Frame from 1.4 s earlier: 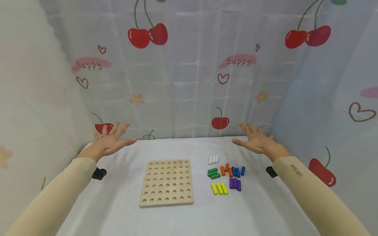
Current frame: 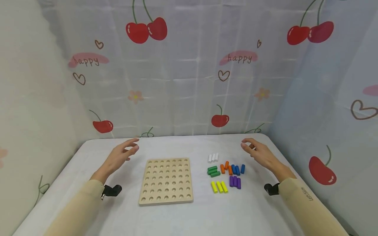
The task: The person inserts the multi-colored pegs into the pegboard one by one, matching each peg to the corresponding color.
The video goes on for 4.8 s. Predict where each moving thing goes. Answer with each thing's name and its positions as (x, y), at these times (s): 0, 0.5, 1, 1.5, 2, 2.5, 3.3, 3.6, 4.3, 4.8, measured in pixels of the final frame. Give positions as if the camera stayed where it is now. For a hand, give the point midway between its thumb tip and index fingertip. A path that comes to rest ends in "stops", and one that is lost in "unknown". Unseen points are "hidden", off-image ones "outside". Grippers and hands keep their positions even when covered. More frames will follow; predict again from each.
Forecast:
blue peg: (243, 168) (243, 168) (243, 168) (243, 168) (243, 168) (242, 170) (244, 168) (238, 163) (212, 157) (192, 154)
left hand: (140, 144) (142, 148) (145, 151) (149, 156) (150, 163) stops
right hand: (243, 144) (243, 148) (243, 151) (241, 156) (242, 162) (242, 166) (243, 163) (238, 159) (212, 153) (192, 151)

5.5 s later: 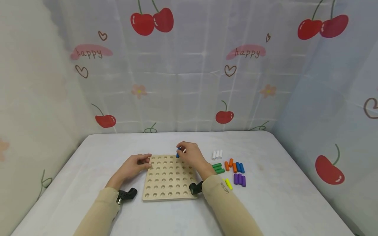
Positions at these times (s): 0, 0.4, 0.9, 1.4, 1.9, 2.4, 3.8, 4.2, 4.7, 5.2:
right hand: (179, 149) (178, 149) (177, 152) (177, 152) (184, 151) (198, 153) (236, 159) (241, 160) (243, 162) (245, 163)

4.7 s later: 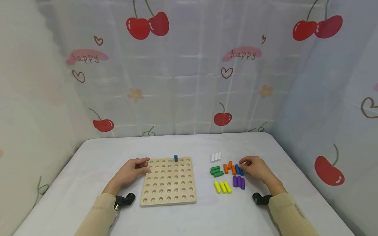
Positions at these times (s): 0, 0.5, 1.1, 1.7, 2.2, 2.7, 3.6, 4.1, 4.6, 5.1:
blue peg: (242, 171) (244, 170) (245, 172) (243, 167) (235, 161) (217, 158) (187, 154) (182, 155) stops
right hand: (242, 164) (244, 165) (243, 167) (242, 162) (235, 158) (217, 154) (188, 150) (182, 152) stops

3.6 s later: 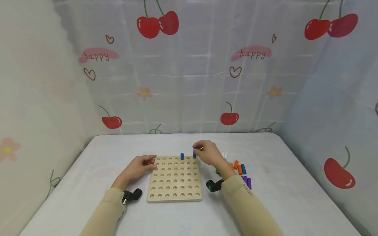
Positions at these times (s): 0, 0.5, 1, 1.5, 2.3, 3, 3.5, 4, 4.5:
right hand: (195, 149) (189, 150) (189, 154) (189, 153) (208, 156) (223, 158) (240, 159) (244, 163) (245, 164)

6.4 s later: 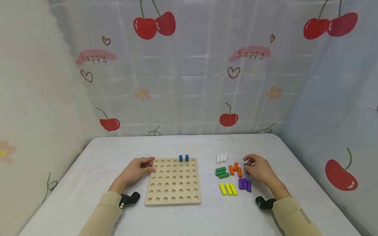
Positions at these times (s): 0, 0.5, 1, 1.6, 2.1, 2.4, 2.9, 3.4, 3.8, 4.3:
blue peg: (246, 168) (242, 162) (224, 158) (199, 156) (192, 155) stops
right hand: (246, 164) (241, 160) (225, 155) (199, 153) (192, 153) (193, 154) (193, 157) (195, 154) (205, 154) (221, 159)

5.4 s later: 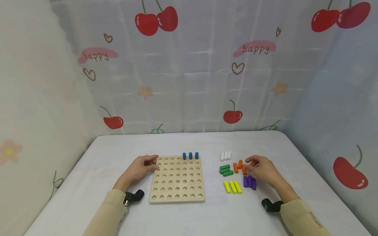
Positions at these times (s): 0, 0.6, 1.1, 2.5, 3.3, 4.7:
orange peg: (244, 170) (244, 171) (246, 170) (243, 163) (215, 156) (184, 160)
right hand: (248, 165) (245, 167) (246, 167) (243, 162) (215, 155) (185, 158)

